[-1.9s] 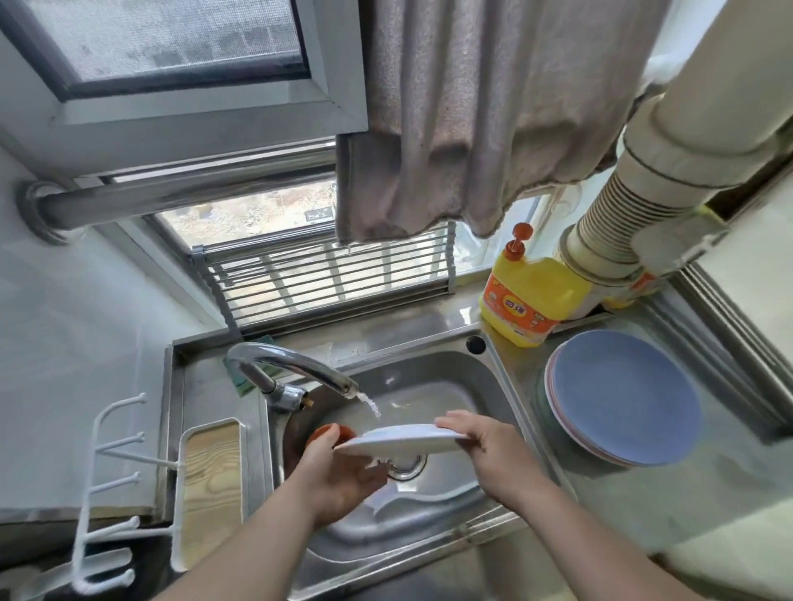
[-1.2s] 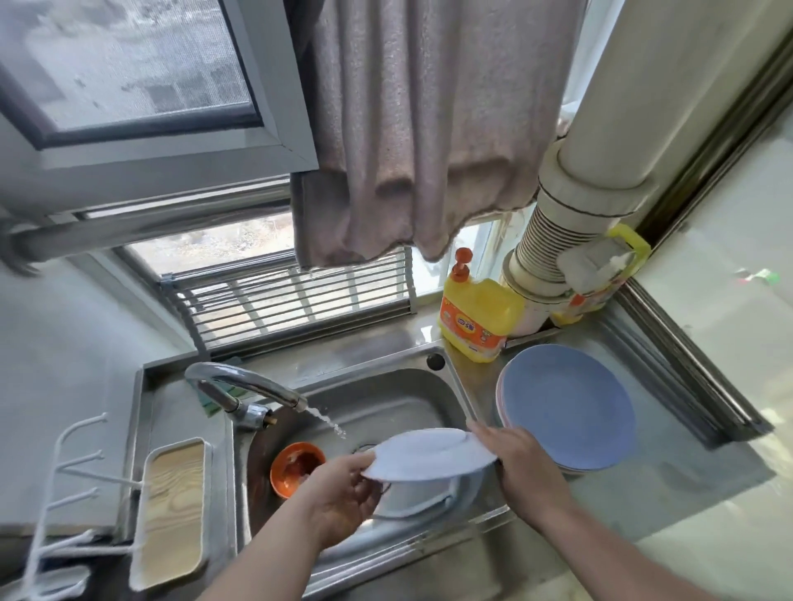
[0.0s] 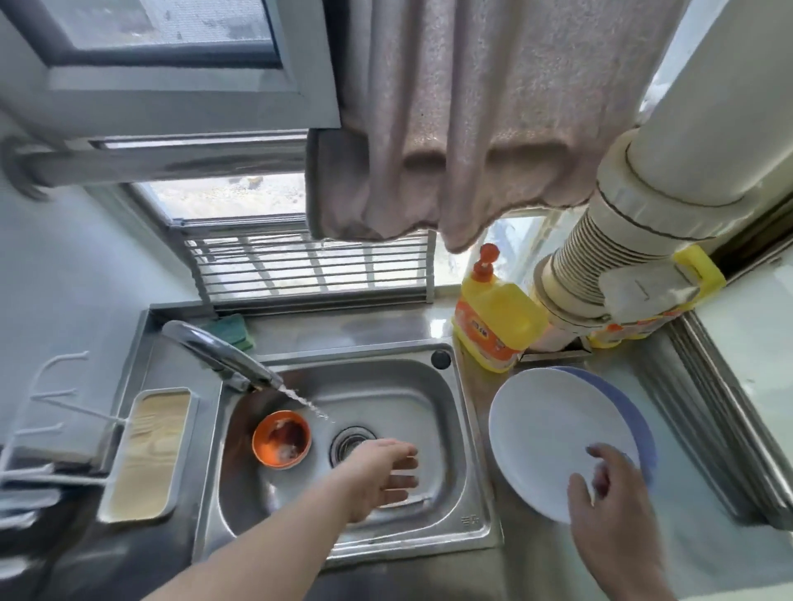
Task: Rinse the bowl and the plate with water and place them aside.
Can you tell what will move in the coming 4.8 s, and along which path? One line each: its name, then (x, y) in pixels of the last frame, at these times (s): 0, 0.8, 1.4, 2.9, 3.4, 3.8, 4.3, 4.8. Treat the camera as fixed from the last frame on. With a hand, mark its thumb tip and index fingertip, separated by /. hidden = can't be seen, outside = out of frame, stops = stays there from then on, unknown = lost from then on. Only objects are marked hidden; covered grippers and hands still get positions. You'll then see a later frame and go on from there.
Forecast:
orange bowl: (281, 440) (303, 432) (322, 432) (320, 425) (315, 449) (341, 423) (313, 422) (323, 415)
left hand: (411, 455)/(417, 458) (282, 435)/(283, 423) (305, 441)/(316, 441) (283, 428)/(301, 429) (287, 422)/(318, 441) (319, 404)/(332, 420) (284, 448)/(305, 410) (295, 436)/(303, 403)
right hand: (575, 493)/(585, 464) (323, 453)/(327, 447) (337, 433)/(328, 429) (334, 446)/(339, 427) (335, 466)/(328, 445) (361, 420)/(357, 414) (328, 425)/(329, 416) (342, 420)/(336, 403)

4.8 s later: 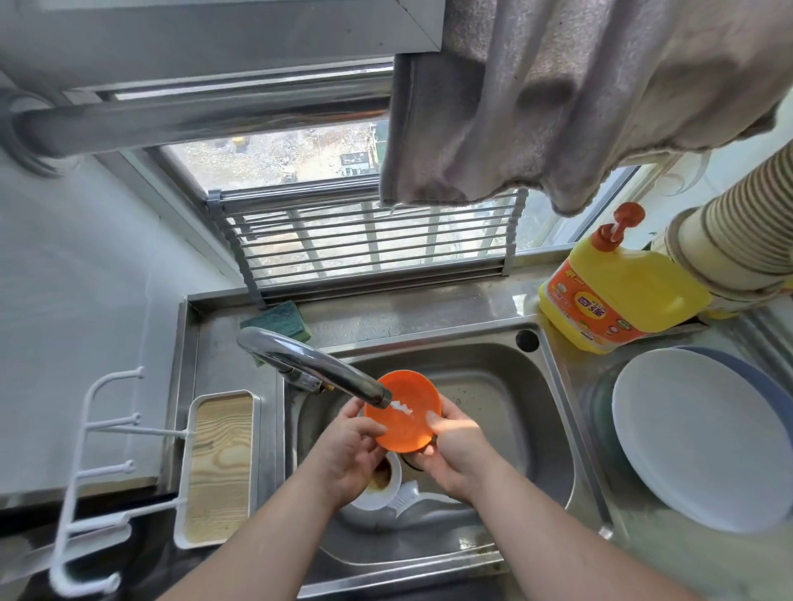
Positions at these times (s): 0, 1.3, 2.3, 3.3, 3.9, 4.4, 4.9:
orange bowl: (404, 411) (414, 425) (413, 448) (431, 474) (567, 433) (691, 433) (710, 434)
left hand: (385, 441)/(385, 401) (399, 410)/(410, 412) (387, 418)/(417, 444) (408, 444)/(445, 482) (535, 409)/(550, 433) (599, 440)/(610, 432) (352, 487)/(338, 455)
right hand: (431, 418)/(420, 398) (440, 426)/(430, 421) (437, 462)/(419, 406) (437, 440)/(440, 468) (600, 438)/(582, 427) (721, 473)/(708, 438) (481, 458)/(465, 452)

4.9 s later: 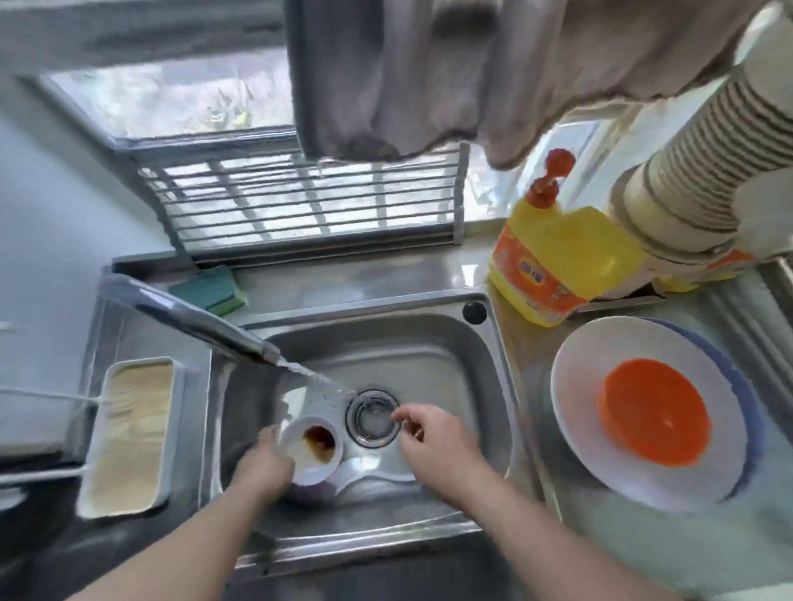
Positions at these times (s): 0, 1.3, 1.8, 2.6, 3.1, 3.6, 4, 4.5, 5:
small white bowl: (310, 450) (313, 459) (318, 448) (343, 388) (337, 410) (319, 398) (338, 405) (324, 384) (361, 400)
left hand: (282, 463)/(273, 430) (287, 477)/(300, 454) (298, 465)/(307, 432) (318, 415)/(340, 384) (319, 396)/(338, 420) (305, 443)/(302, 385) (305, 378)/(350, 395) (294, 382)/(330, 391) (331, 382)/(357, 390)
right hand: (403, 432)/(388, 426) (338, 458)/(352, 445) (332, 459)/(326, 436) (354, 417)/(371, 366) (360, 380)/(347, 412) (347, 412)/(322, 389) (361, 425)/(356, 414) (344, 383)/(332, 381) (395, 381)/(373, 396)

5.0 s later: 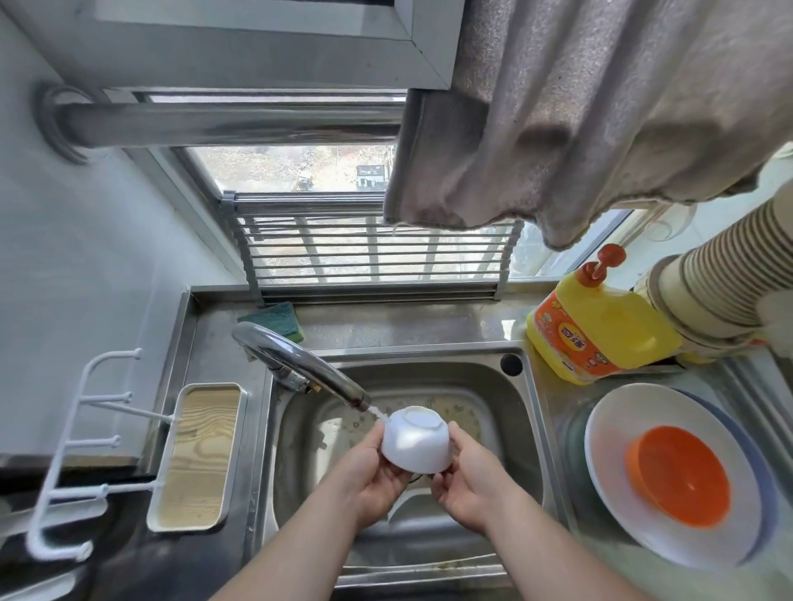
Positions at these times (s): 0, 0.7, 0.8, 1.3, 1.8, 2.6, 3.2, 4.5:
small white bowl: (415, 440) (396, 447) (394, 445) (408, 442) (390, 429) (392, 411) (371, 435) (390, 421)
left hand: (388, 420)/(411, 430) (383, 410)/(400, 427) (389, 421)/(400, 421) (379, 412)/(404, 422) (376, 473)/(391, 422) (378, 425)/(372, 401) (343, 421)/(373, 440) (361, 414)/(379, 413)
right hand: (446, 425)/(423, 436) (407, 427)/(400, 419) (403, 423)/(395, 419) (417, 423)/(414, 417) (433, 465)/(428, 408) (395, 448)/(389, 421) (388, 446)/(387, 420) (415, 425)/(405, 409)

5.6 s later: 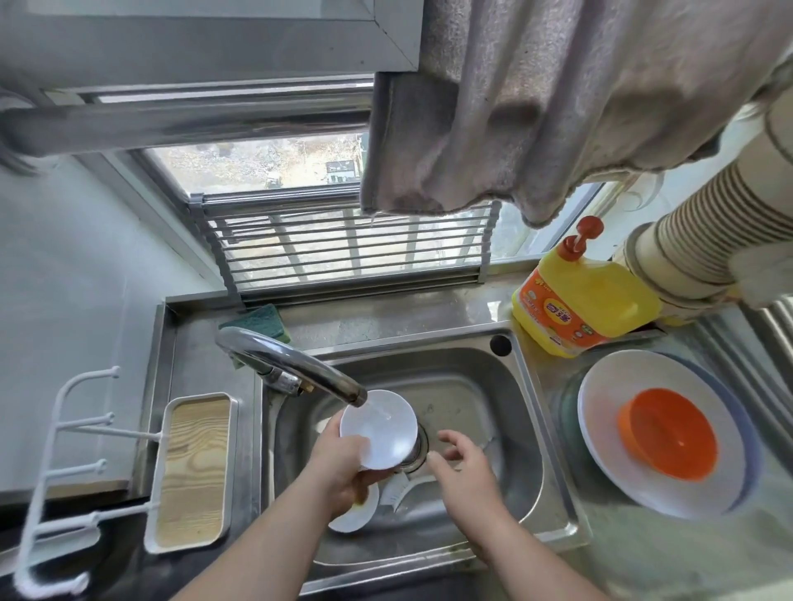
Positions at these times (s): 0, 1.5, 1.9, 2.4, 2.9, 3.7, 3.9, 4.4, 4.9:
small white bowl: (378, 429) (392, 432) (451, 474) (511, 431) (668, 425) (680, 431) stops
small white bowl: (352, 506) (352, 506) (352, 506) (352, 506) (352, 506) (352, 498) (353, 499) (390, 447) (395, 448)
left hand: (369, 454)/(372, 410) (372, 445)/(385, 449) (430, 458)/(468, 498) (501, 434)/(511, 442) (640, 448)/(651, 439) (334, 496)/(323, 465) (330, 488)/(320, 459) (372, 464)/(379, 447) (370, 457)/(386, 457)
right hand: (429, 455)/(431, 436) (418, 440)/(409, 434) (468, 447)/(473, 480) (562, 460)/(543, 417) (733, 459)/(711, 426) (420, 509)/(419, 514) (400, 513)/(401, 513) (413, 457)/(401, 437) (419, 453)/(413, 430)

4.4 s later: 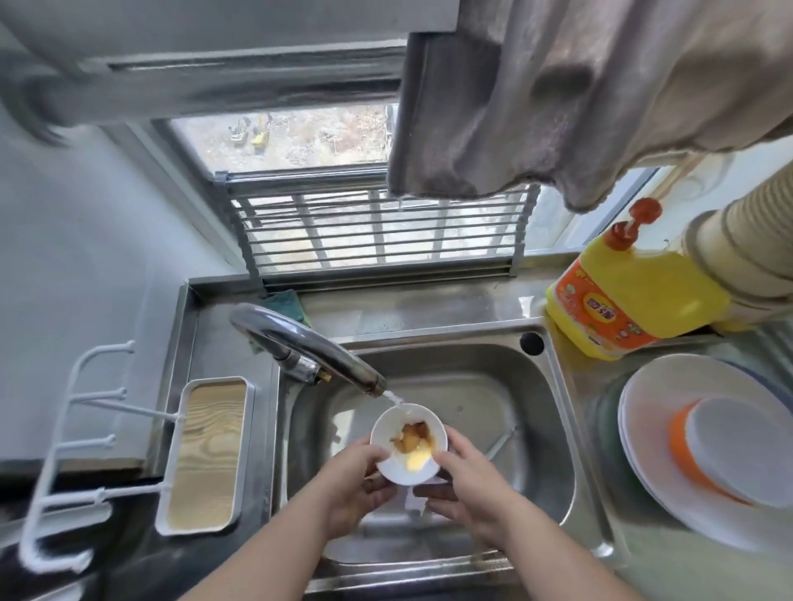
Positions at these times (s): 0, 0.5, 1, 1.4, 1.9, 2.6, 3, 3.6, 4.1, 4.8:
small white bowl: (409, 444) (414, 445) (416, 417) (419, 445) (390, 441) (399, 410) (382, 429) (408, 416) (423, 403) (409, 429)
left hand: (389, 460)/(397, 443) (387, 453)/(404, 454) (393, 425)/(405, 425) (415, 481)/(407, 446) (386, 475)/(374, 426) (377, 386)/(397, 406) (362, 436)/(377, 438) (381, 421)/(399, 426) (379, 405)/(416, 422) (368, 408)/(396, 420)
right hand: (433, 457)/(421, 434) (440, 452)/(434, 427) (449, 421)/(436, 401) (460, 439)/(444, 431) (445, 451)/(439, 427) (448, 445)/(446, 423) (419, 421)/(403, 420) (440, 424)/(426, 407) (450, 417)/(442, 401) (445, 426)/(431, 410)

